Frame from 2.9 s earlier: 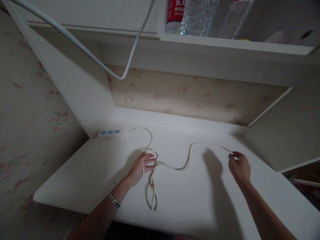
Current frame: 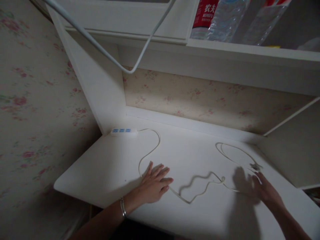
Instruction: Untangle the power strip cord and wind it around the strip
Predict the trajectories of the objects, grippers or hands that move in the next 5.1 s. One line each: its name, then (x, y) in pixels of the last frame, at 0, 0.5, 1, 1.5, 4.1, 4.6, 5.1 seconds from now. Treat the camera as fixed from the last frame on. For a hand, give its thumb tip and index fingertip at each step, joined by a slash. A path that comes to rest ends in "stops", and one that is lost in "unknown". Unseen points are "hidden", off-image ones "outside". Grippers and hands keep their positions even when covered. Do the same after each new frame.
white power strip with cord: (123, 131) (123, 131) (122, 130) (123, 131) (150, 166) (146, 160) (164, 182)
left hand: (168, 188)/(174, 182) (187, 192)/(192, 188) (143, 152)/(147, 152) (130, 138)/(129, 130) (155, 177)/(158, 152) (154, 169)/(160, 155) (166, 192)/(169, 175)

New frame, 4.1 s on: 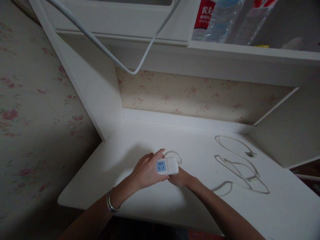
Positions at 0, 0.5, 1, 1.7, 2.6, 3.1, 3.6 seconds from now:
white power strip with cord: (159, 167) (154, 162) (176, 180) (172, 161) (176, 183) (171, 164) (172, 163)
left hand: (166, 176)/(166, 152) (162, 169)/(166, 155) (180, 189)/(181, 173) (178, 171)/(175, 157) (186, 205)/(180, 175) (179, 176)/(175, 154) (177, 171)/(176, 155)

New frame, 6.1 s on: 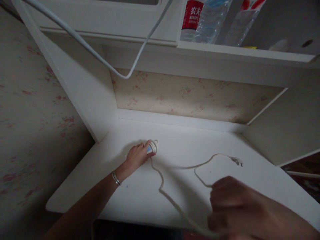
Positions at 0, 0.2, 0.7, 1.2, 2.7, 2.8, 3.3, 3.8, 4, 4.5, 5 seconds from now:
white power strip with cord: (149, 149) (151, 157) (169, 189) (168, 171) (172, 169) (173, 172) (179, 180) (167, 156) (171, 162) (189, 201) (184, 182)
left hand: (153, 153)/(149, 142) (155, 161)/(154, 149) (174, 209)/(174, 175) (177, 196)/(170, 160) (176, 177)/(168, 161) (178, 183)/(171, 163) (183, 199)/(179, 170) (173, 164)/(163, 151) (176, 172)/(166, 161) (197, 225)/(186, 191) (194, 212)/(180, 180)

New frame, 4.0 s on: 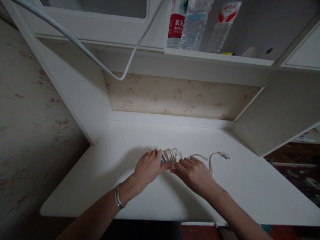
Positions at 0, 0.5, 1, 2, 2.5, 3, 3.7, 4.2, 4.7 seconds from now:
white power strip with cord: (166, 157) (181, 190) (178, 174) (168, 161) (182, 191) (172, 162) (171, 163) (182, 179) (175, 166)
left hand: (170, 166)/(161, 157) (189, 209)/(179, 182) (185, 197)/(173, 171) (162, 171)/(169, 159) (171, 198)/(176, 191) (167, 172)/(172, 155) (167, 172)/(172, 163) (181, 195)/(178, 178) (175, 180)/(171, 167)
right hand: (173, 172)/(177, 171) (172, 158)/(182, 166) (173, 160)/(174, 170) (176, 176)/(175, 175) (178, 180)/(184, 168) (170, 181)/(173, 188) (177, 170)/(180, 168) (177, 157)/(179, 157) unknown

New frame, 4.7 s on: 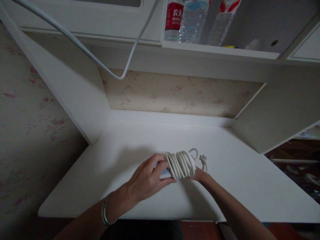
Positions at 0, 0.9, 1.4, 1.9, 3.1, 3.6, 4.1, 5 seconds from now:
white power strip with cord: (174, 166) (166, 169) (181, 193) (180, 176) (168, 171) (166, 167) (169, 165) (178, 168)
left hand: (173, 181)/(170, 167) (162, 178)/(167, 171) (170, 203)/(170, 195) (172, 187)/(175, 176) (170, 180)/(169, 169) (169, 173)/(166, 159) (168, 170)/(169, 159) (174, 170)/(178, 167)

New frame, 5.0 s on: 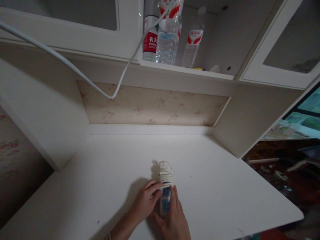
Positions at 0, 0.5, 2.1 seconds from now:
left hand: (161, 190)/(165, 185) (160, 187)/(165, 183) (156, 185)/(158, 180)
right hand: (157, 211)/(171, 187) (165, 201)/(172, 181) unknown

